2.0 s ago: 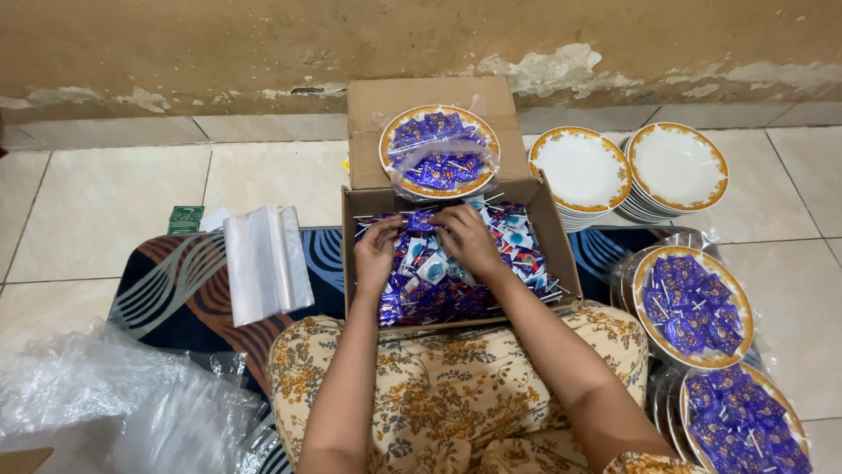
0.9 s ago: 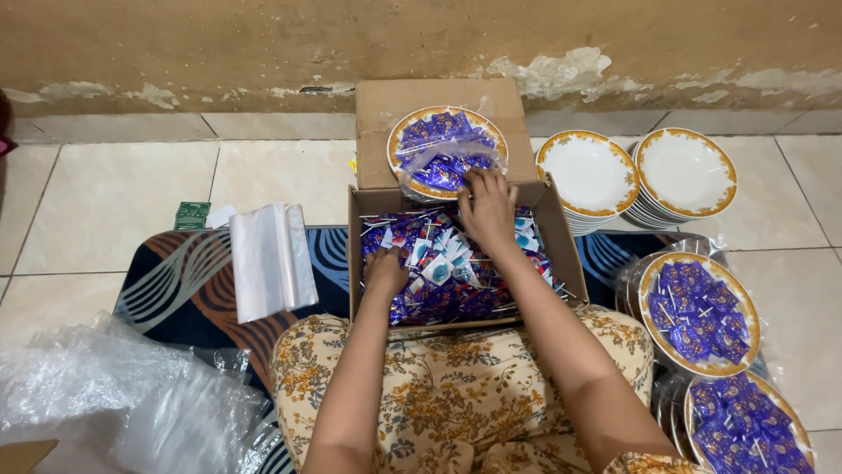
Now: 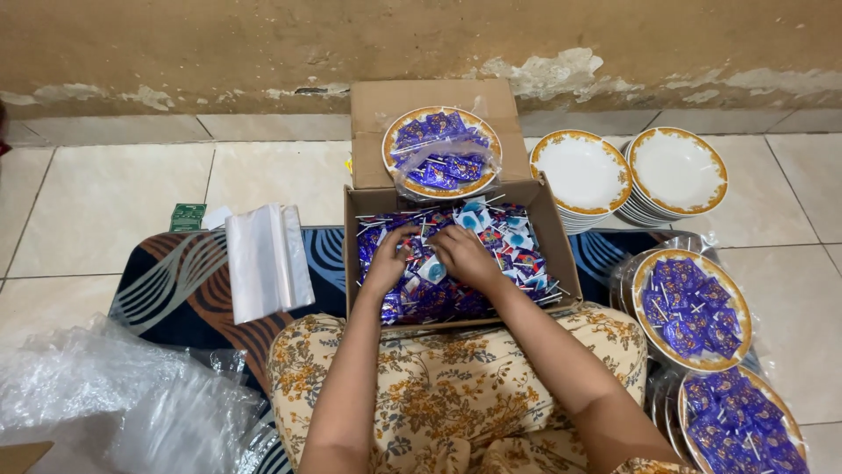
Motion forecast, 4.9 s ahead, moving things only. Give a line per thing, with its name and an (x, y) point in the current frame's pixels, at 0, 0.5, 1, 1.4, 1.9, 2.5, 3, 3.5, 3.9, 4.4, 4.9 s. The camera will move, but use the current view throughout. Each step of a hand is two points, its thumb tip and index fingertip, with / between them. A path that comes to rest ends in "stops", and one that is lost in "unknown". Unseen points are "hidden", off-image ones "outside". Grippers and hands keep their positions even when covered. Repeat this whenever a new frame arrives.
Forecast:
purple wrapped lollipop: hidden hidden hidden hidden hidden (430, 241) (431, 233) (412, 230) (422, 209) (447, 165) hidden
left hand: (408, 248)/(420, 227) (398, 254)/(395, 241) (397, 264)/(404, 245) (398, 263)/(393, 245) (384, 233)/(386, 241) (414, 256)/(417, 250) (422, 250)/(417, 246) (408, 239)/(400, 235) (388, 221)/(401, 225) (394, 256)/(400, 250) (396, 250)/(392, 238)
right hand: (433, 246)/(429, 244) (453, 242)/(450, 240) (450, 246)/(449, 241) (451, 247)/(449, 241) (451, 246)/(448, 238) (443, 245)/(439, 235) (445, 236)/(444, 213) (428, 251)/(429, 245) (448, 228)/(448, 227) (458, 169)/(457, 166) (426, 166)/(431, 153)

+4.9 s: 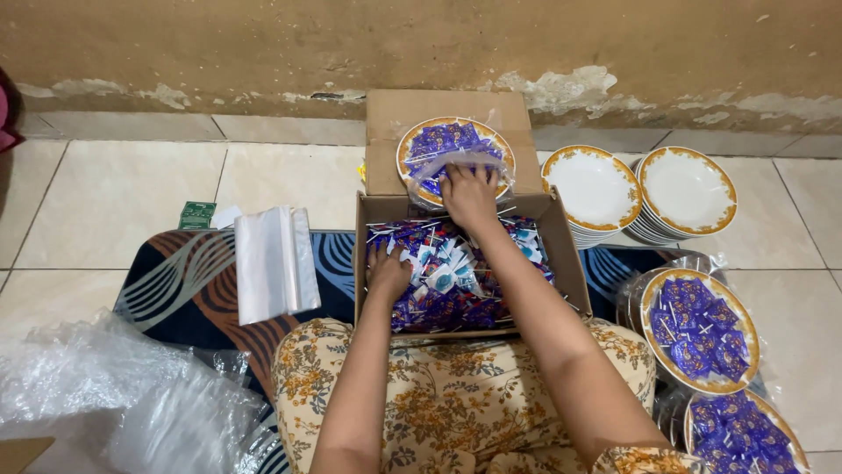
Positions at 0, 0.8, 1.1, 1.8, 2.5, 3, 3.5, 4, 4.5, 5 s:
purple and white wrapped red lollipop: hidden (408, 232) (408, 230) (417, 234) (413, 225) (454, 206) (456, 174) hidden hidden hidden
left hand: (406, 260)/(402, 247) (399, 248)/(397, 228) (401, 241)/(402, 234) (409, 243)/(410, 237) (403, 233)/(402, 234) (396, 239)/(401, 238) (394, 243)/(395, 238) (396, 245)/(393, 240) (400, 245)/(395, 229) (409, 246)/(406, 233)
right hand: (441, 178)/(446, 165) (449, 235)/(444, 226) (424, 269)/(423, 248) (436, 245)/(433, 238) (437, 254)/(438, 249) (473, 236)/(474, 235) (462, 186)/(465, 185) (439, 176)/(435, 174) (425, 251)/(425, 243) (434, 258)/(431, 256)

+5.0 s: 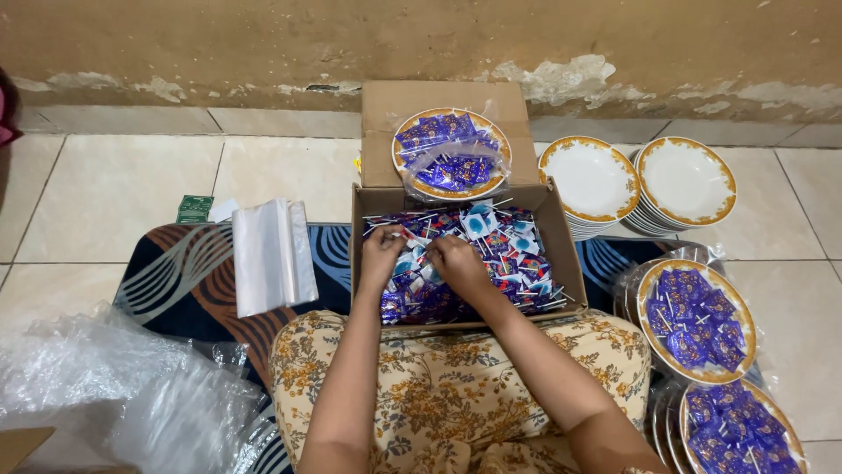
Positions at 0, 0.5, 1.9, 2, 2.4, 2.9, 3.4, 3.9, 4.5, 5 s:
purple wrapped lollipop: hidden hidden hidden hidden hidden hidden hidden (410, 234) (466, 174) (457, 167)
left hand: (406, 240)/(403, 227) (395, 235)/(382, 222) (406, 255)/(401, 246) (405, 256)/(400, 248) (397, 263)/(404, 256) (404, 256)/(401, 253) (394, 258)/(389, 244) (397, 237)/(401, 225) (394, 234)/(393, 227) (406, 259)/(399, 246)
right hand: (431, 252)/(428, 249) (477, 206)/(470, 200) (442, 160)/(456, 147) (442, 168)/(453, 151) (456, 210)/(453, 198) (457, 231)/(456, 228) (458, 235)/(455, 230) (438, 250)/(426, 230) (482, 198)/(478, 186) (459, 202)/(446, 178)

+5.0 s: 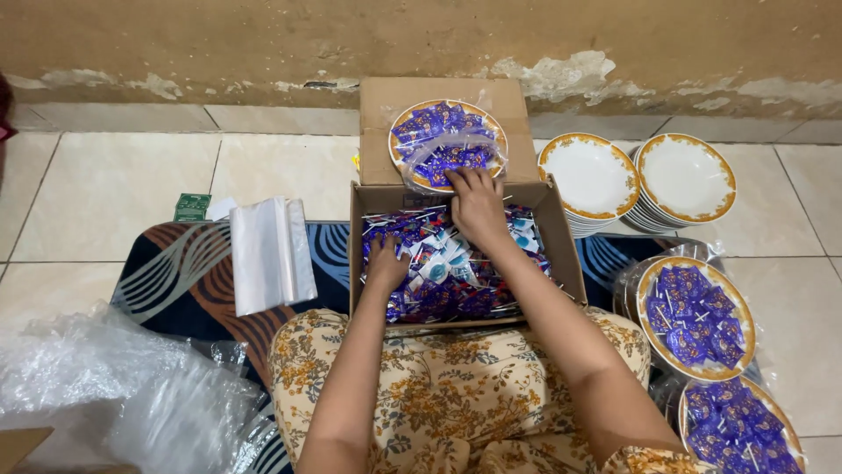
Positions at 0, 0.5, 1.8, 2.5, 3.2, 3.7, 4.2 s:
purple and white wrapped red lollipop: hidden hidden hidden (416, 261) (416, 245) (463, 159) hidden
left hand: (406, 256)/(399, 243) (396, 262)/(397, 258) (399, 231)/(402, 240) (400, 244)/(404, 229) (394, 227)/(403, 223) (401, 254)/(394, 241) (405, 258)/(396, 241)
right hand: (460, 199)/(447, 174) (462, 207)/(463, 169) (463, 234)/(456, 220) (457, 237)/(450, 227) (429, 248)/(426, 240) (461, 157)/(467, 166) (430, 171)/(433, 163)

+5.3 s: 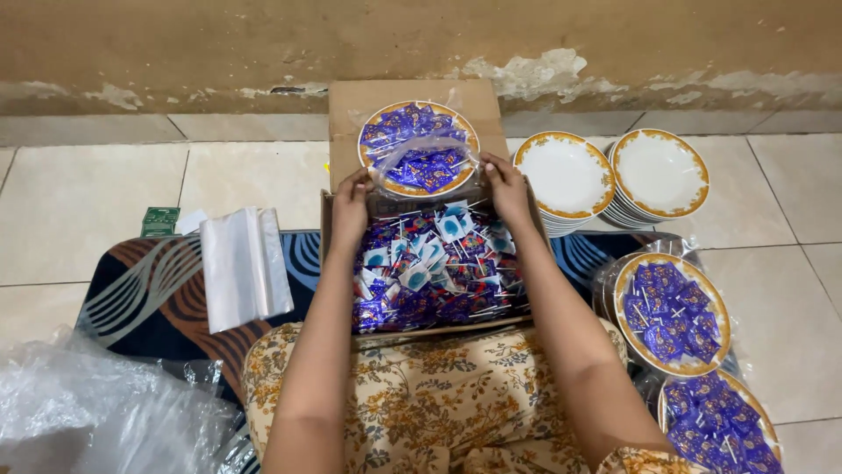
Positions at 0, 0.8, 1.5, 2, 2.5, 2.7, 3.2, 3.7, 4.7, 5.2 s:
clear plastic bag: (420, 146) (421, 150) (418, 158) (419, 161) (422, 165) (421, 166) (420, 169) (418, 174) (419, 183) (420, 183)
left hand: (360, 185)/(366, 171) (394, 198)/(386, 187) (363, 212)/(360, 197) (376, 200)/(374, 196) (365, 219)/(359, 226) (363, 227)/(360, 213) (372, 222)/(377, 208) (367, 236)/(363, 233) (369, 255)/(370, 241) (382, 268)/(372, 267)
right hand: (487, 162)/(481, 153) (462, 179)/(468, 168) (472, 201)/(478, 181) (468, 219)/(472, 204) (490, 199)/(498, 209) (497, 210)/(501, 211) (487, 201)/(482, 191) (476, 224)/(479, 217) (483, 239)/(480, 219) (473, 248)/(478, 249)

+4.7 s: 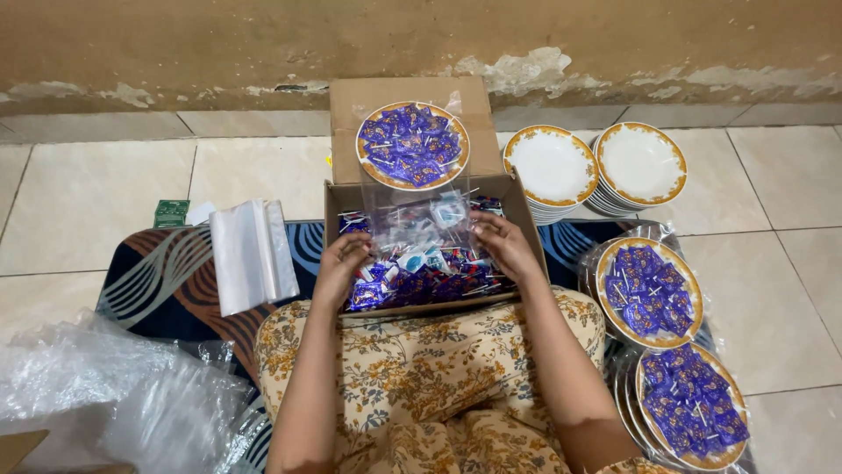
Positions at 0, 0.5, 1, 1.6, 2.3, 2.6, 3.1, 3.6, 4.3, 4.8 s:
gold-rimmed plate of purple lollipops: (412, 145) (412, 145) (412, 145) (412, 145) (412, 145) (413, 146) (413, 144) (410, 150) (433, 207) (466, 230)
clear plastic bag: (414, 182) (415, 182) (418, 182) (420, 182) (417, 182) (416, 183) (418, 182) (418, 187) (434, 208) (465, 229)
left hand: (369, 249)/(369, 236) (381, 261)/(371, 261) (370, 266)/(367, 263) (365, 245)/(365, 246) (376, 204)/(358, 197) (386, 180)/(382, 187) (377, 169)/(368, 172) (378, 176)/(376, 173) (382, 224)/(389, 220) (412, 244)/(419, 234)
right hand: (474, 233)/(471, 214) (466, 242)/(471, 243) (492, 236)/(492, 237) (482, 249)/(490, 236) (502, 197)/(499, 202) (453, 207)/(456, 206) (485, 282)/(492, 276) (480, 235)/(473, 228) (472, 219)/(474, 217) (521, 219)/(516, 213)

